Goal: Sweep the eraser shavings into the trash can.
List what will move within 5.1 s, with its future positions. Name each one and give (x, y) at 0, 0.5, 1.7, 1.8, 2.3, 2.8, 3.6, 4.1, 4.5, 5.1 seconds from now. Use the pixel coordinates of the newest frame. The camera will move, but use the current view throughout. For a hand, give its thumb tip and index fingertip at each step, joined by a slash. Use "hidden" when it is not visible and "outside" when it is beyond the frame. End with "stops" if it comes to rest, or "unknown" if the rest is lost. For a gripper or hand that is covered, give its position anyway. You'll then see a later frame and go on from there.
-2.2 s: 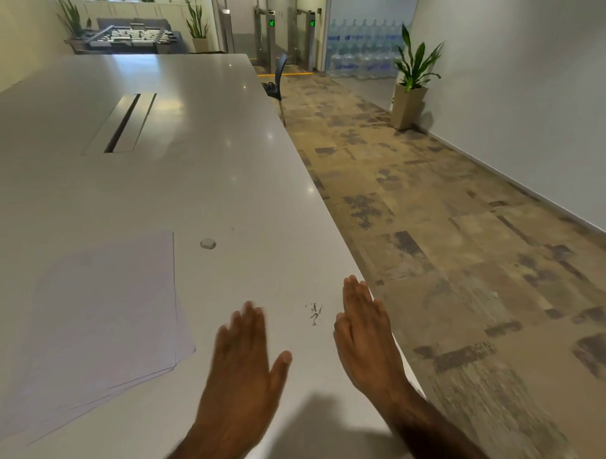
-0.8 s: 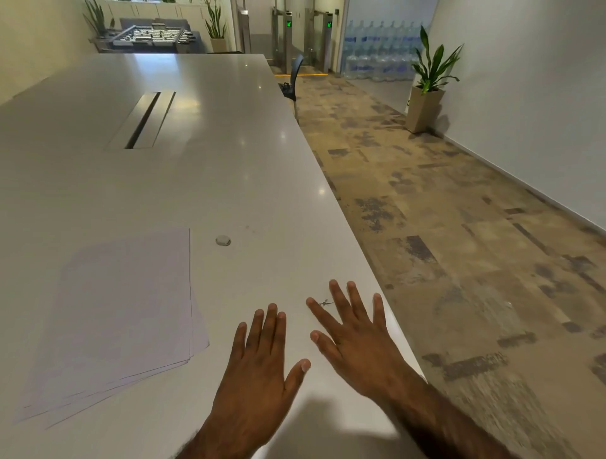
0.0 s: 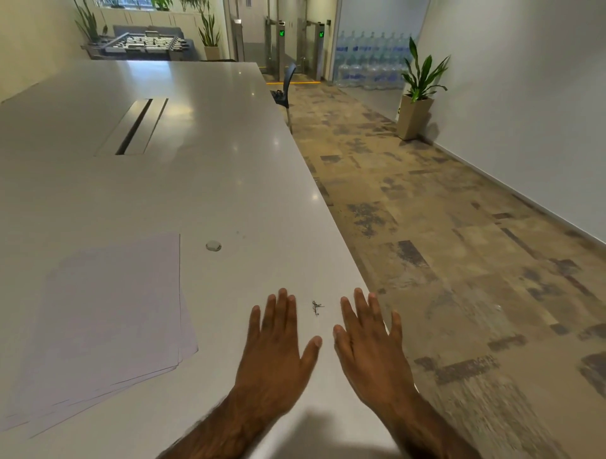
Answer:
left hand: (317, 337)/(290, 295) (311, 342)/(282, 297) (334, 339)/(303, 297) (323, 341)/(292, 300) (318, 343)/(290, 302) (316, 346)/(288, 303) (280, 355)/(233, 367) (506, 395)/(467, 361) (366, 389)/(359, 391) (314, 377)/(307, 384)
right hand: (340, 327)/(347, 293) (336, 320)/(338, 284) (342, 317)/(345, 281) (343, 315)/(350, 280) (327, 325)/(327, 289) (334, 313)/(343, 280) (441, 351)/(432, 343) (459, 396)/(450, 388) (400, 349)/(400, 350) (339, 352)/(342, 351)

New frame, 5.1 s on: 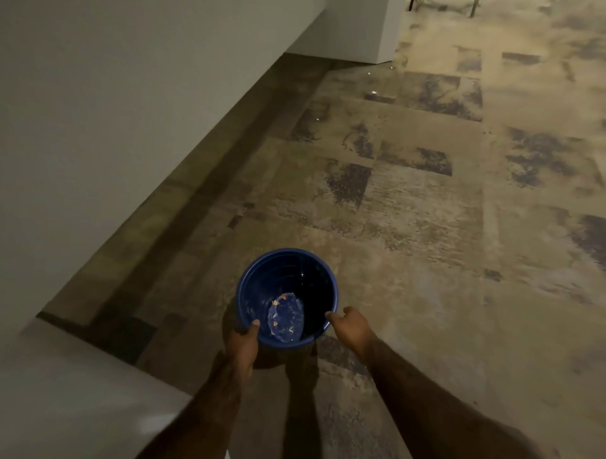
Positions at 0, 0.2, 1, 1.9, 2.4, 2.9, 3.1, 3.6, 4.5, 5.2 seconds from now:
blue plastic trash can: (287, 297) (287, 298) (320, 186) hidden hidden hidden hidden hidden hidden hidden
right hand: (327, 313)/(340, 315) (322, 314)/(326, 318) unknown

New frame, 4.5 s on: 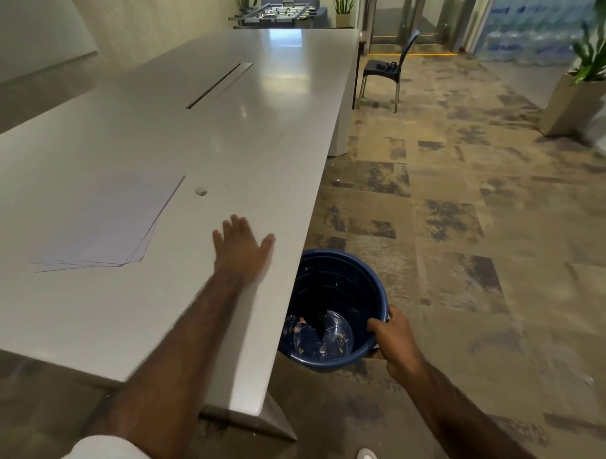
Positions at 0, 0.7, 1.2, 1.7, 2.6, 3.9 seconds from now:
blue plastic trash can: (330, 309) (329, 314) (329, 322) (329, 306) (347, 290) (312, 319)
left hand: (269, 235)/(241, 220) (166, 313)/(113, 319) (331, 283)/(315, 248) (274, 231)/(252, 210) (347, 332)/(341, 361) (299, 336)/(293, 332)
right hand: (369, 327)/(369, 308) (368, 334)/(366, 314) (367, 340)/(365, 317) (367, 327)/(367, 304) (385, 315)/(385, 297) (331, 325)/(330, 322)

